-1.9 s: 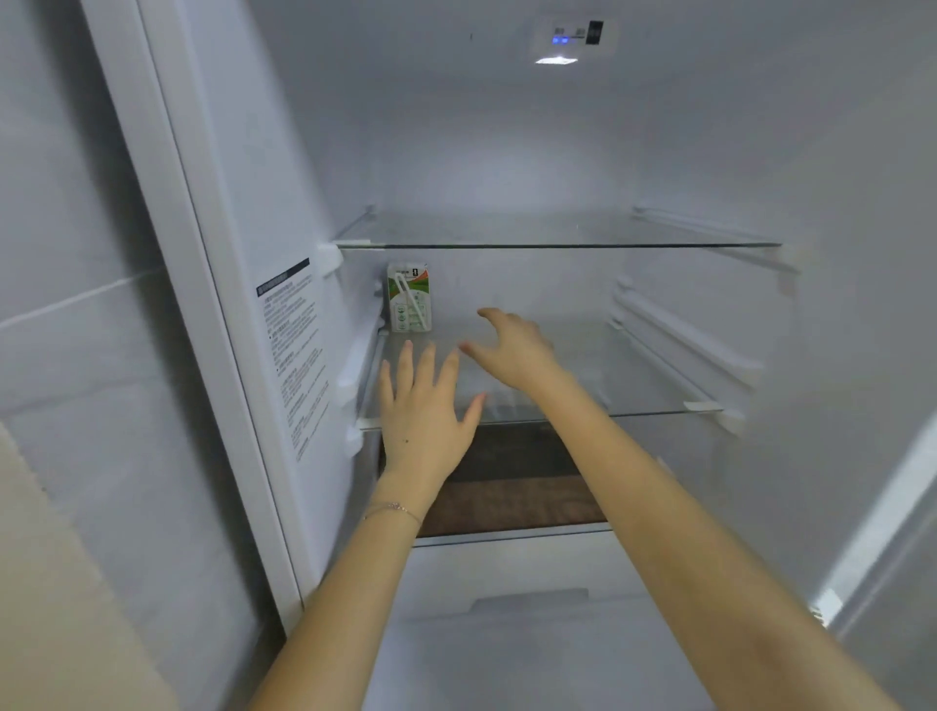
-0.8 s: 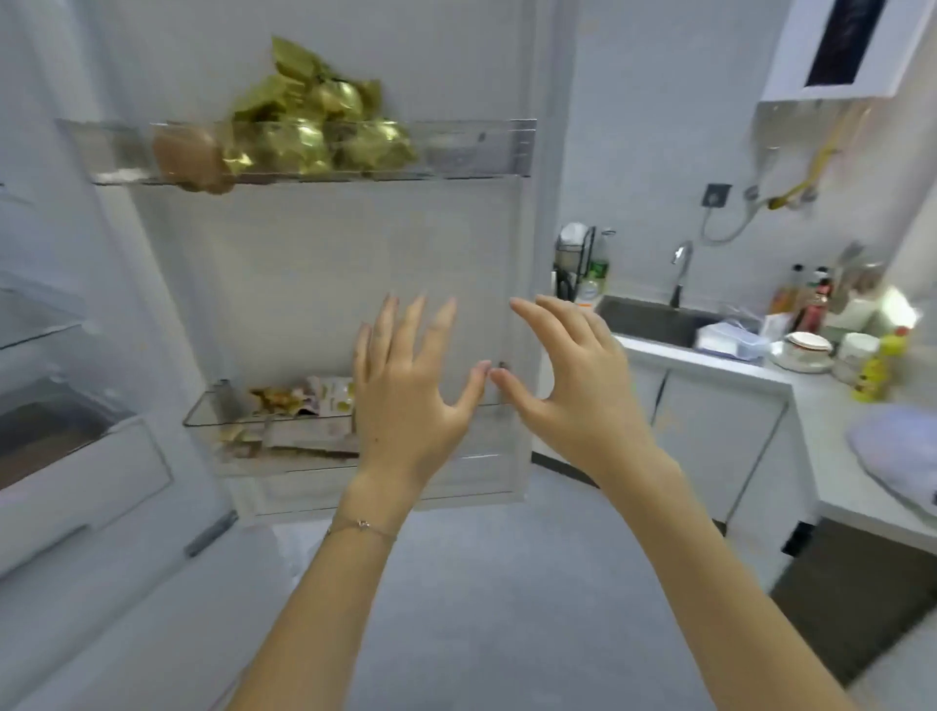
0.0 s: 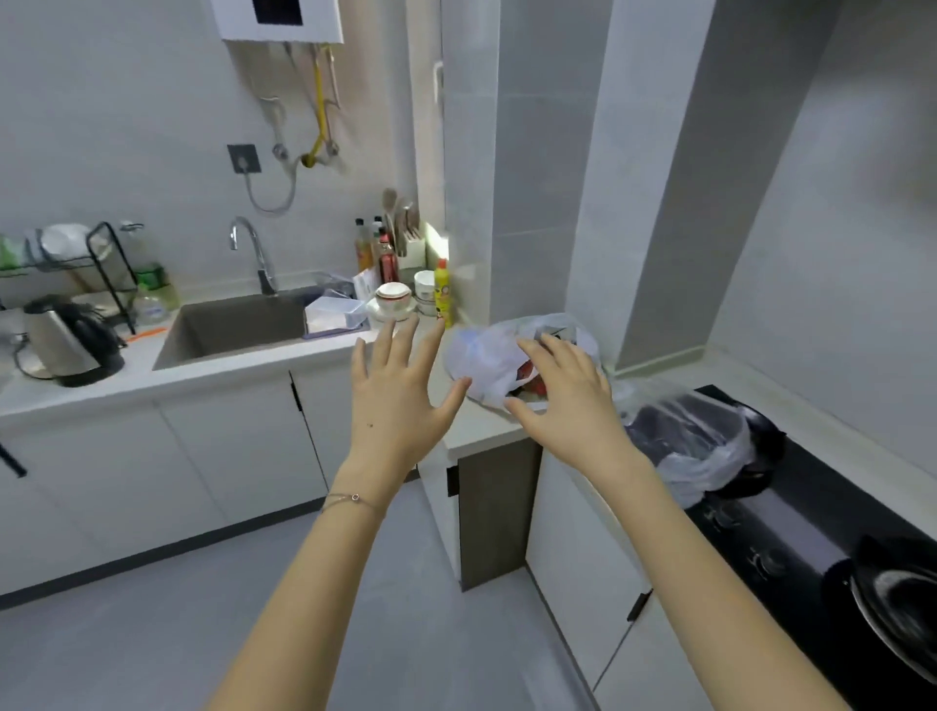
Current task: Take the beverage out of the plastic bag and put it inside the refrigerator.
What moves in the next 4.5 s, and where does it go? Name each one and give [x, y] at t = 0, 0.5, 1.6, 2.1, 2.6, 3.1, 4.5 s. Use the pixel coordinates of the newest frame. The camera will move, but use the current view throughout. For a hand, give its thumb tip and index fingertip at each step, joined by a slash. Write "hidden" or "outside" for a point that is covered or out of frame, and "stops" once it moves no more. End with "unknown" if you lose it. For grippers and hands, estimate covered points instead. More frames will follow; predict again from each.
left hand: [464, 374]/[438, 324] [532, 326]/[517, 309] [557, 328]/[566, 317] [548, 340]/[557, 321] stops
right hand: [507, 394]/[522, 334] [577, 345]/[589, 318] [567, 338]/[567, 325] [565, 342]/[571, 324] [564, 349]/[568, 333] [569, 349]/[570, 337] [565, 342]/[573, 333]

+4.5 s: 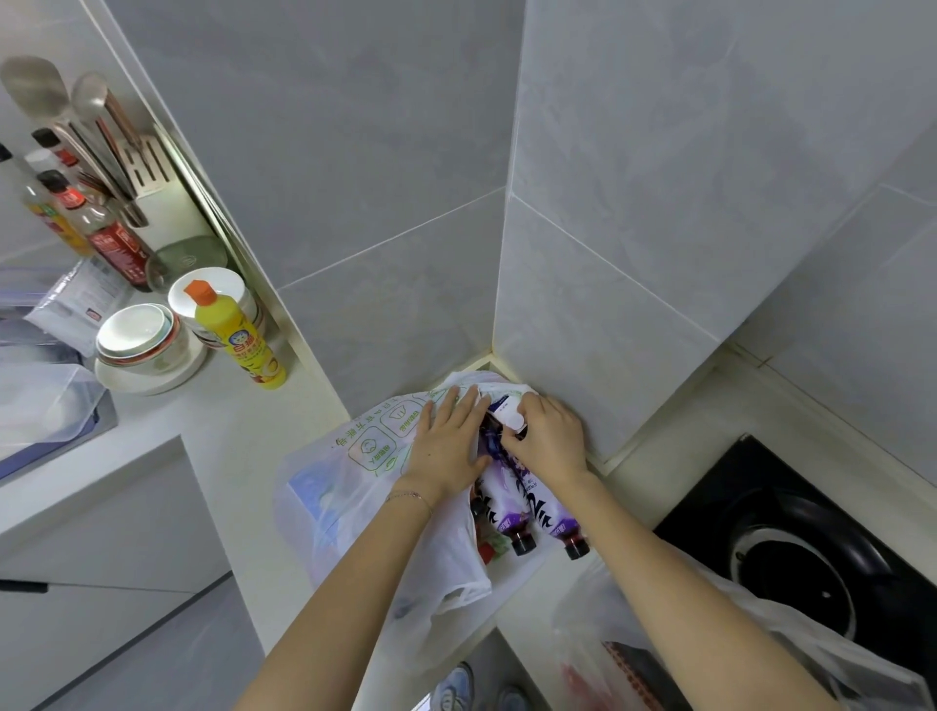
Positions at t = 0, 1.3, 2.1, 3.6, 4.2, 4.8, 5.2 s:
white and blue oat milk carton: [508, 415] [496, 402] [453, 455] [449, 451] [433, 502] outside hidden
purple soda bottle with black cap: [504, 495] [504, 495] [504, 487] [513, 474] [528, 514] outside hidden
left hand: [490, 450]/[485, 389] [507, 421]/[483, 379] [463, 470]/[428, 428] [460, 462]/[432, 415] [450, 517]/[409, 456] outside unknown
right hand: [510, 441]/[523, 422] [524, 415]/[542, 382] [510, 546]/[537, 513] [487, 505]/[523, 449] [497, 535]/[536, 457] outside unknown

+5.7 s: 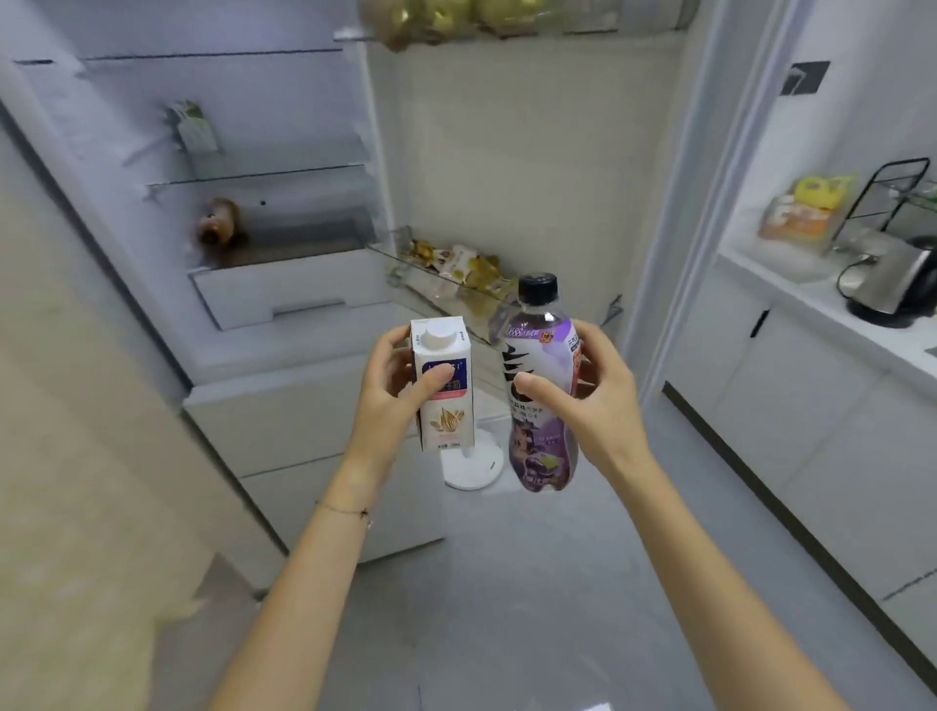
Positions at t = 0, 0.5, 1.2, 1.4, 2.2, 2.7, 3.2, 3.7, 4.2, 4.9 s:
white and blue oat milk carton: [444, 384] [264, 294] [161, 221] [158, 215] [192, 222] [189, 220] [181, 213] [186, 208] [187, 212] [195, 202]
purple soda bottle with black cap: [540, 387] [319, 293] [225, 223] [218, 209] [232, 203] [233, 208] [232, 221] [226, 217] [231, 205] [228, 204]
left hand: [448, 368]/[429, 328] [272, 285]/[257, 265] [163, 217]/[145, 198] [168, 219]/[151, 197] [203, 227]/[186, 214] [198, 227]/[183, 213] [191, 219]/[174, 203] [198, 214]/[181, 199] [199, 218]/[183, 203] [209, 204]/[194, 193]
right hand: [513, 377]/[544, 326] [295, 289]/[323, 248] [210, 219]/[232, 196] [206, 208]/[230, 188] [233, 227]/[242, 189] [236, 233]/[244, 200] [247, 248]/[244, 216] [239, 254]/[237, 218] [241, 239]/[250, 210] [218, 233]/[214, 216]

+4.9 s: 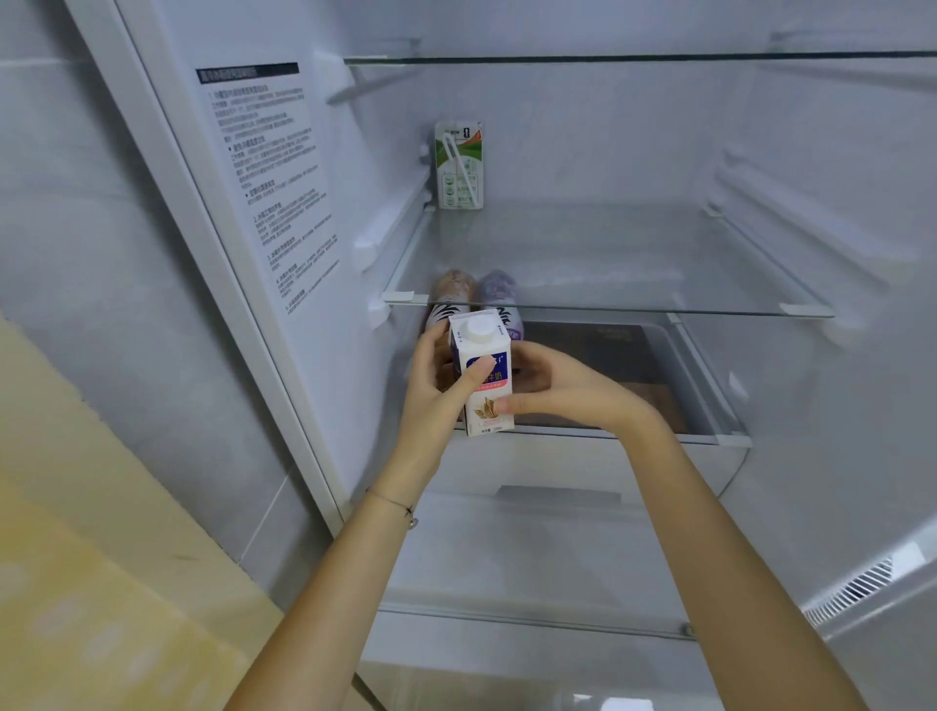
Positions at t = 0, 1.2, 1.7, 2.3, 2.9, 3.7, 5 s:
white and blue oat milk carton: [485, 374] [530, 175] [518, 160] [508, 154] [493, 142] hidden hidden
left hand: [496, 361]/[465, 320] [523, 262]/[491, 218] [514, 217]/[480, 180] [516, 216]/[483, 180] [529, 248]/[498, 195] unknown
right hand: [492, 407]/[482, 357] [526, 190]/[545, 167] [514, 173]/[525, 159] [507, 176]/[521, 158] [544, 203]/[591, 146] unknown

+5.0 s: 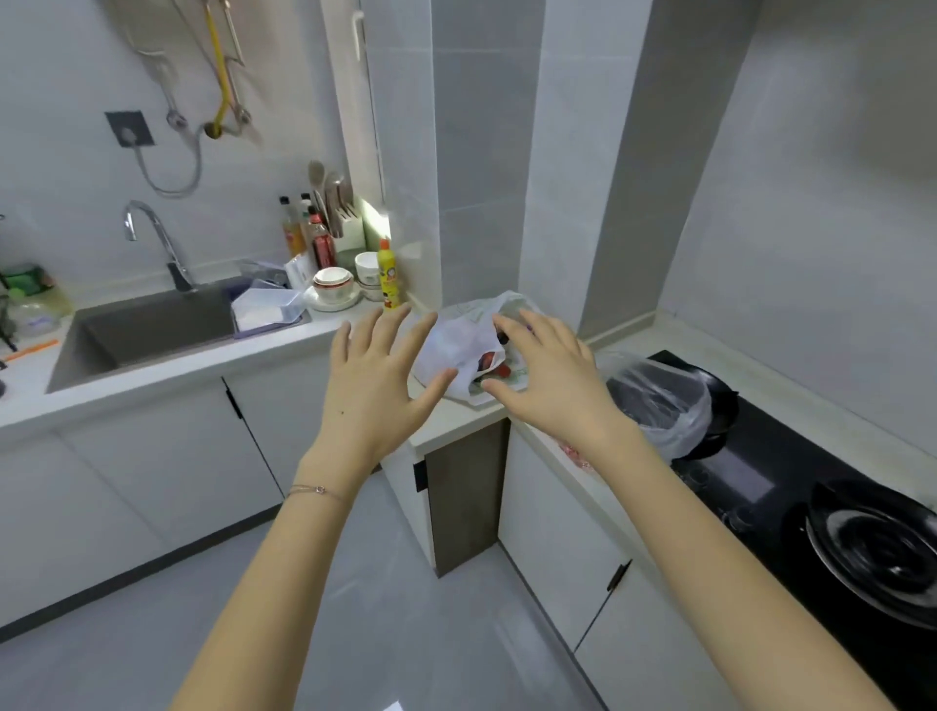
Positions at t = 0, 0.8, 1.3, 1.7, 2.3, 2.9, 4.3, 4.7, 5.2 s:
pink drink bottle with black cap: hidden [498, 322] [498, 322] [497, 326] [503, 304] [506, 292] [434, 312] [443, 297] [456, 281]
left hand: [448, 364]/[427, 317] [503, 299]/[487, 286] [504, 306]/[494, 297] [497, 325]/[498, 307] [489, 325]/[499, 300] [519, 304]/[507, 294] [447, 313]/[423, 303] [456, 300]/[433, 288] [470, 283]/[447, 275]
right hand: [485, 377]/[496, 312] [531, 306]/[537, 281] [512, 321]/[522, 314] [497, 329]/[498, 335] [502, 304]/[507, 303] [509, 285]/[510, 276] [477, 317]/[481, 308] [501, 335]/[510, 328] [499, 334]/[508, 329]

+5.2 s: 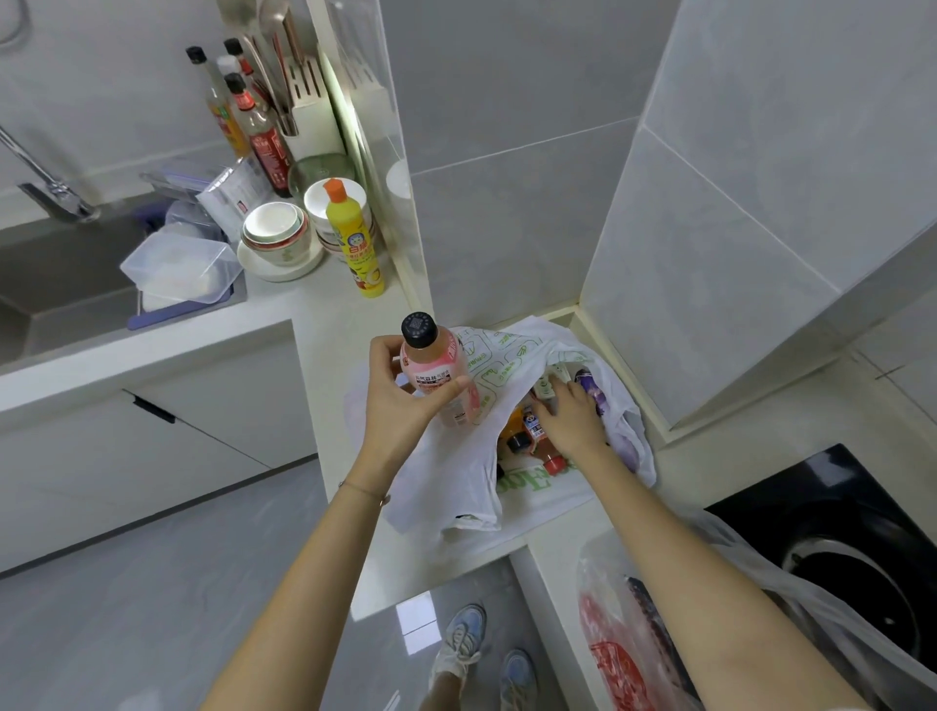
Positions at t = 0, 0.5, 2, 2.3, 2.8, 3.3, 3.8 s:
pink drink bottle with black cap: [438, 371] [467, 347] [468, 360] [469, 368] [461, 375] [474, 371] [470, 365]
green and white drink carton: [548, 384] [558, 381] [560, 411] [561, 415] [571, 419] [584, 413] [568, 340]
left hand: [467, 379]/[420, 348] [489, 360]/[445, 324] [496, 372]/[453, 335] [498, 384]/[455, 345] [493, 388]/[449, 347] [503, 380]/[462, 340] [499, 362]/[459, 331]
right hand: [532, 399]/[552, 377] [536, 388]/[567, 372] [553, 447]/[576, 409] [553, 460]/[578, 421] [555, 459]/[593, 428] [569, 434]/[610, 395] [586, 379]/[624, 319]

